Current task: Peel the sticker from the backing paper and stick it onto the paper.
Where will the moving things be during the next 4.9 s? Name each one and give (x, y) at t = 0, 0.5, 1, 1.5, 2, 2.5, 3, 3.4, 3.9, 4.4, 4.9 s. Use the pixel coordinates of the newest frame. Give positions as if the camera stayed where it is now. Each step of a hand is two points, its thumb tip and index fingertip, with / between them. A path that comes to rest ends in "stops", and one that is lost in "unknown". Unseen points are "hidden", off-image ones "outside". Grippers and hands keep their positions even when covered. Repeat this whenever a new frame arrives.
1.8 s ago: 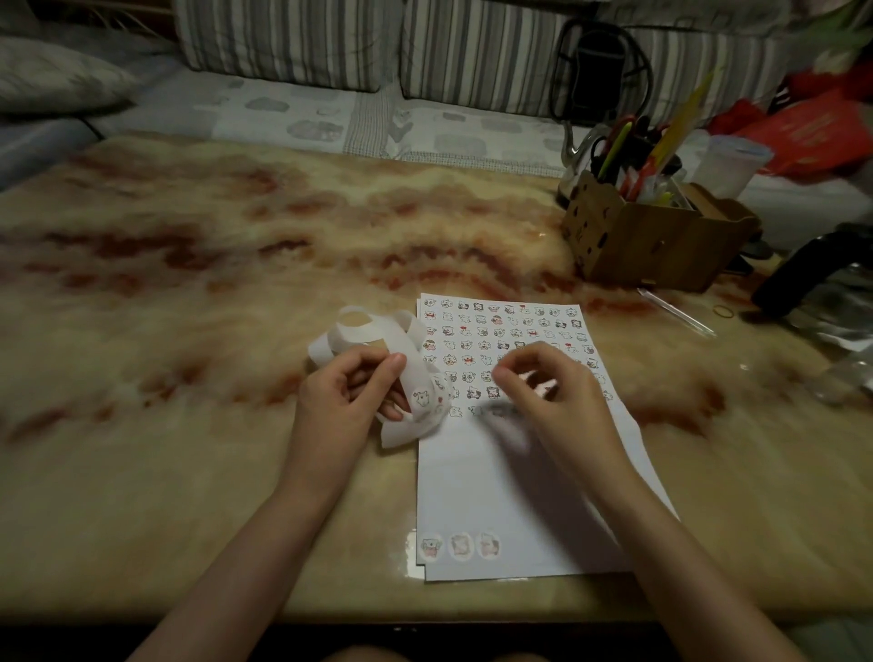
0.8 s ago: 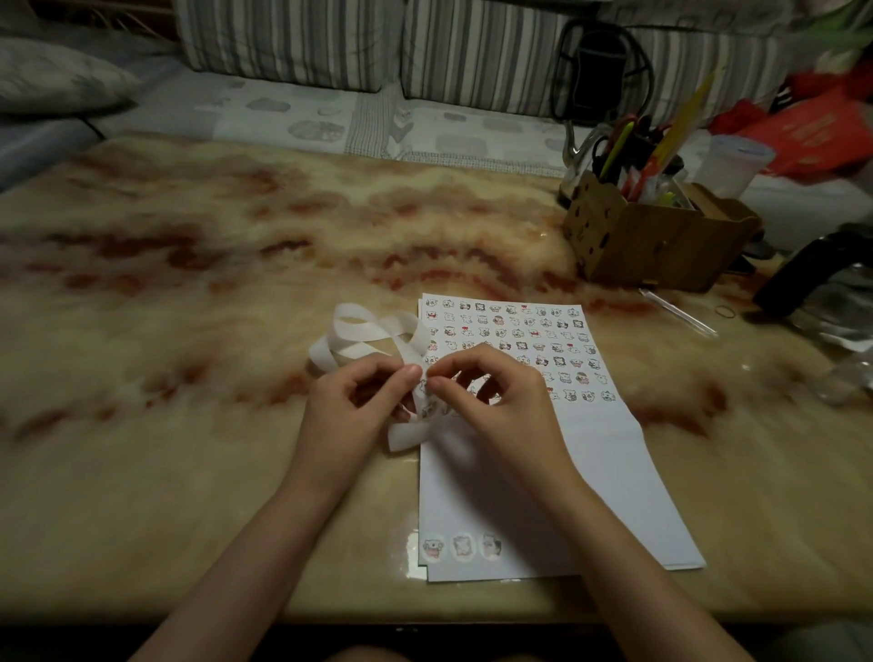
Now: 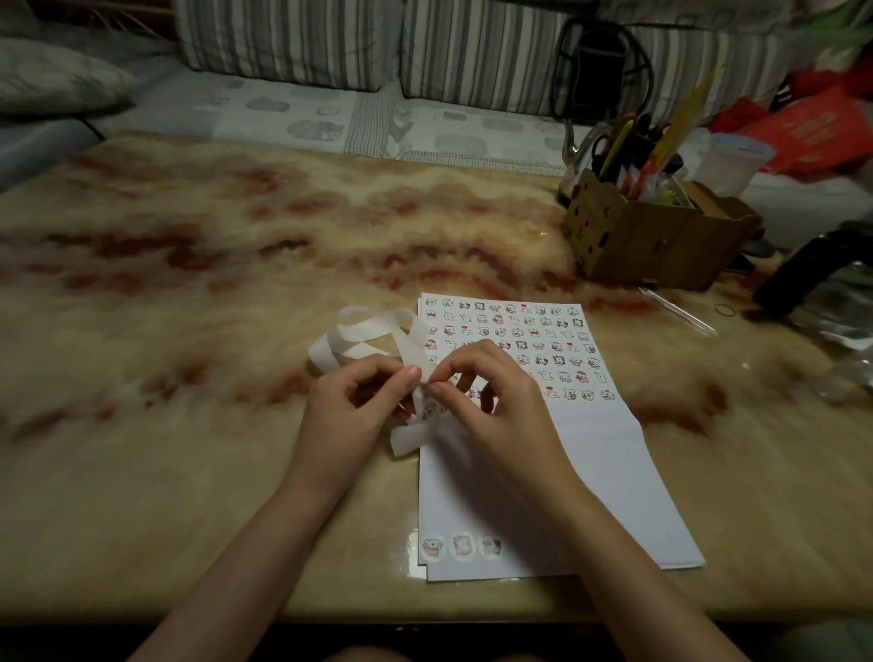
small cartoon sticker: (424, 386) (537, 387) (540, 409) stops
small cartoon sticker: hidden (427, 406) (429, 405) (428, 405) (427, 407) (425, 403) (421, 399) (425, 391) (429, 391) (504, 378) (562, 409)
left hand: (414, 371)/(419, 386) (407, 367)/(411, 381) (407, 368)/(411, 384) (408, 368)/(412, 383) (407, 368)/(411, 381) (406, 365)/(410, 373) (400, 359)/(408, 364) (416, 372)/(424, 382) (418, 373)/(429, 381) (410, 371)/(419, 382) (411, 371)/(421, 386)
right hand: (431, 384)/(434, 388) (537, 379)/(539, 382) (541, 401)/(542, 406) (537, 401)/(542, 407) (541, 399)/(547, 398) (541, 375)/(542, 379) (427, 394)/(424, 385) (429, 384)/(428, 375) (434, 388)/(435, 390) (502, 374)/(506, 376) (563, 398)/(562, 407)

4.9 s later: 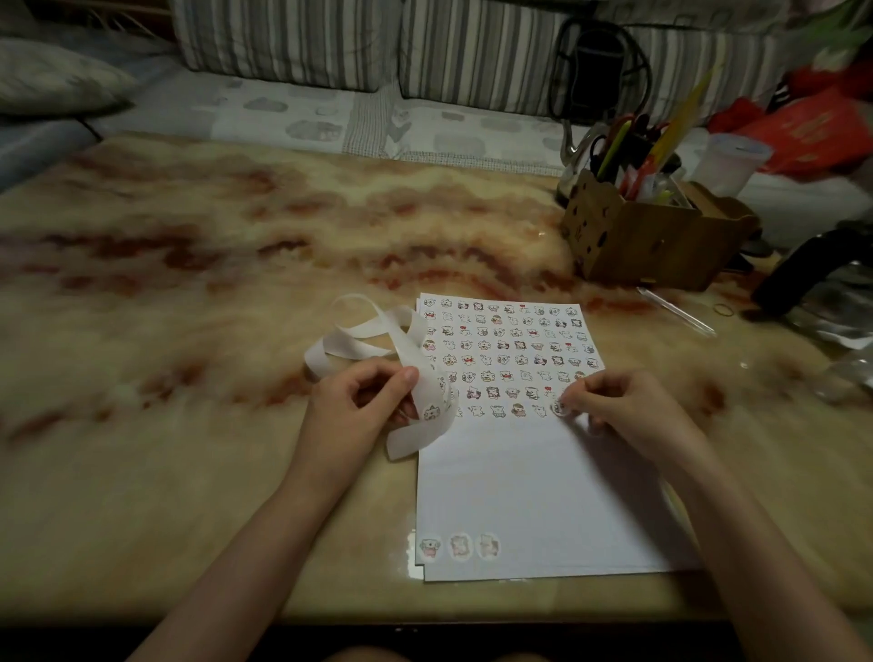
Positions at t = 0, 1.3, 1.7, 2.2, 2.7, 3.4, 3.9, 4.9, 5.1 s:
small cartoon sticker: (431, 412) (432, 412) (431, 411) (430, 409) (426, 404) (430, 394) (430, 397) (581, 407) (581, 409)
left hand: (410, 371)/(420, 386) (411, 370)/(420, 385) (411, 371)/(421, 383) (410, 368)/(417, 378) (404, 364)/(412, 368) (422, 378)/(430, 391) (418, 378)/(425, 397) stops
right hand: (562, 397)/(561, 407) (556, 402)/(560, 406) (561, 401)/(573, 393) (570, 390)/(571, 387) (424, 404)/(426, 391) (436, 389)/(433, 384) (440, 397)/(437, 396) (583, 399)/(581, 403) (582, 401)/(580, 404)

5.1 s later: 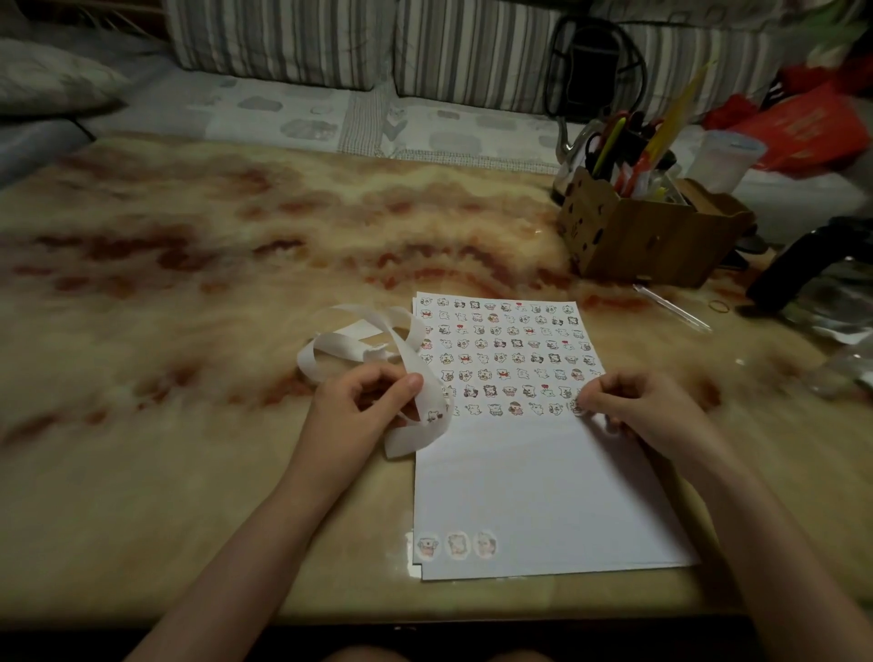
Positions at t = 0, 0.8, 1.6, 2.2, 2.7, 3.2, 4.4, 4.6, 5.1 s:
small cartoon sticker: (434, 416) (434, 416) (430, 412) (429, 403) (428, 394) (430, 397) (600, 404) stops
small square-framed cartoon sticker: hidden hidden hidden hidden (438, 414) (439, 418) (441, 430) stops
left hand: (415, 378)/(420, 395) (416, 378)/(420, 395) (414, 375)/(421, 387) (405, 366)/(412, 374) (418, 375)/(425, 392) (420, 375)/(425, 398) (423, 388)/(425, 404) stops
right hand: (579, 399)/(577, 402) (571, 401)/(575, 403) (584, 396)/(584, 391) (437, 386)/(437, 379) (432, 390)/(432, 378) (439, 392)/(435, 390) (597, 395)/(596, 403) stops

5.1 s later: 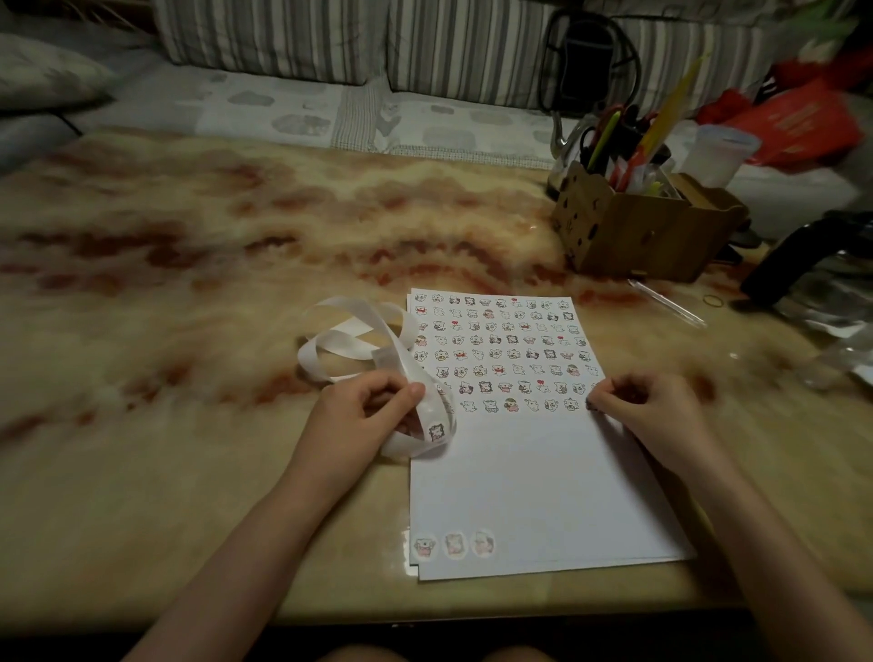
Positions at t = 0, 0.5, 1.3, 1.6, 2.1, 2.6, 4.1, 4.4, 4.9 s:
small square-framed cartoon sticker: (436, 431) (436, 434) (427, 404) (431, 400) (432, 397) (433, 397) (614, 396) stops
left hand: (419, 387)/(419, 403) (419, 389)/(419, 404) (399, 365)/(408, 376) (398, 363)/(406, 375) (404, 361)/(422, 384) (425, 385)/(430, 396) (420, 394)/(422, 414) stops
right hand: (591, 393)/(589, 403) (591, 396)/(599, 385) (640, 339)/(638, 339) (506, 369)/(508, 368) (437, 395)/(432, 386) (440, 394)/(436, 385) (611, 385)/(614, 392) (610, 388)/(615, 395) (604, 397)/(611, 401)

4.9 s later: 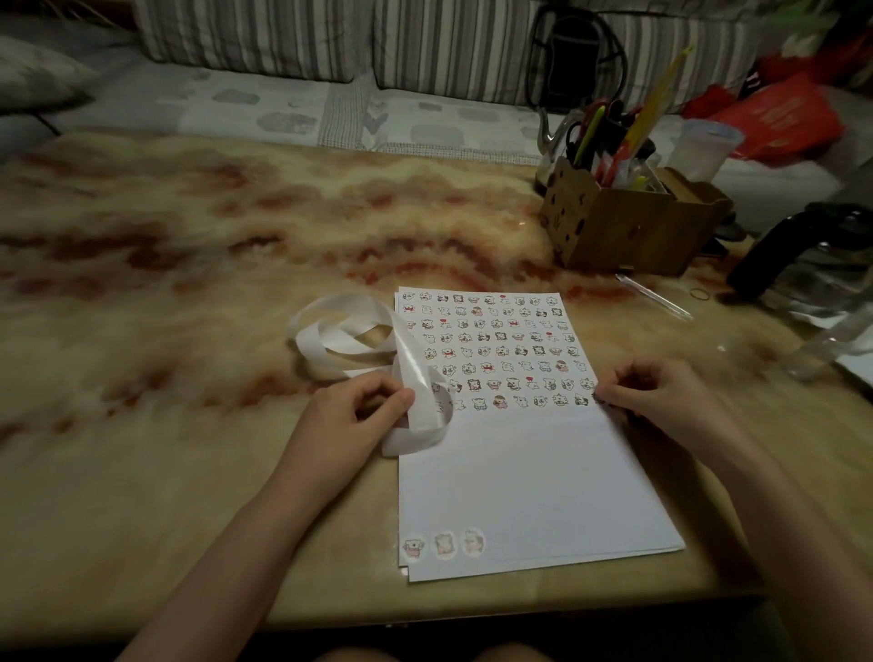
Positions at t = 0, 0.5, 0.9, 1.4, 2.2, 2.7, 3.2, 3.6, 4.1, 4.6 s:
long white sticker backing strip: (387, 359) (387, 359) (386, 358) (381, 356) (359, 352) (354, 352) (352, 350) (356, 353) (354, 350) (342, 342)
small cartoon sticker: hidden hidden hidden hidden (399, 383) (395, 378) (387, 383) (430, 412) (429, 408) (429, 405)
small cartoon sticker with red heart: hidden hidden hidden hidden hidden (402, 402) (404, 404) (393, 406) (371, 379) (355, 367)
left hand: (409, 392)/(409, 412) (408, 392)/(407, 413) (409, 391)/(408, 412) (404, 384)/(407, 400) (370, 349)/(386, 369) (382, 363)/(393, 371) (373, 363)/(381, 378) (368, 361)/(373, 374) (347, 335)/(350, 343) (343, 330)/(341, 339)
right hand: (593, 392)/(600, 396) (593, 397)/(605, 381) (623, 370)/(618, 374) (610, 357)/(608, 357) (401, 387)/(399, 369) (402, 377)/(397, 369) (394, 375)/(399, 379) (432, 406)/(434, 406) (434, 401)/(435, 404) (434, 397)/(436, 399)

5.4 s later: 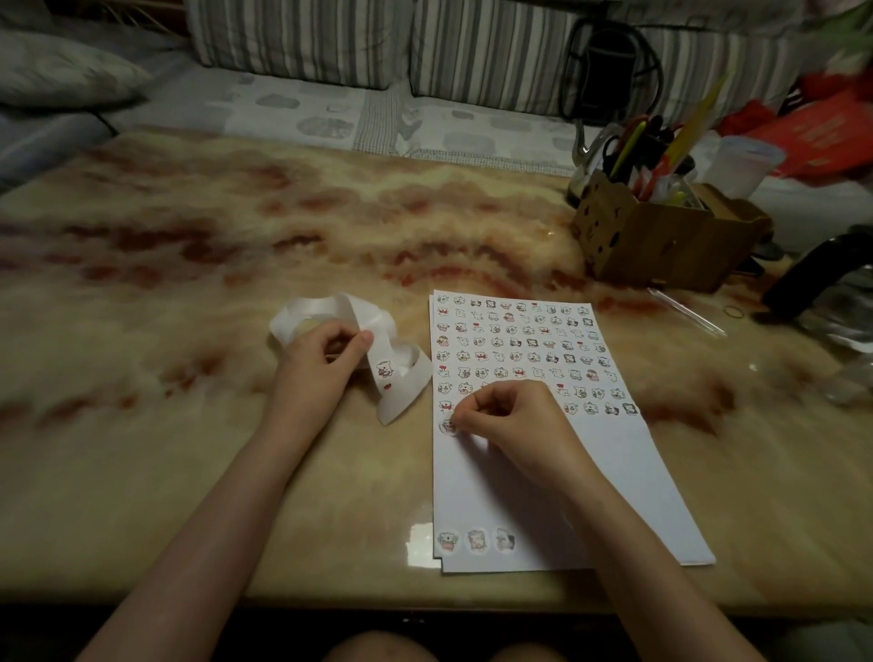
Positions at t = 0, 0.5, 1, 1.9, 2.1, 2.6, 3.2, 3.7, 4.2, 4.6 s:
small cartoon sticker with red heart: (385, 370) (387, 373) (388, 374) (386, 345) (404, 351) (410, 358) (411, 367) (409, 376) (489, 398) (469, 424)
left hand: (366, 332)/(367, 343) (370, 336)/(372, 349) (370, 335)/(372, 347) (357, 303)/(367, 315) (376, 305)/(384, 321) (396, 340)/(402, 353) (397, 351)/(406, 362) (397, 359)/(407, 372) (399, 366)/(401, 368) (398, 367)/(400, 370)
right hand: (454, 418)/(452, 423) (449, 417)/(449, 424) (445, 417)/(454, 421) (445, 359)/(447, 360) (404, 354)/(410, 339) (413, 354)/(417, 342) (415, 361)/(411, 355) (414, 373)/(418, 375) (487, 394)/(488, 396) (474, 414)/(472, 422)

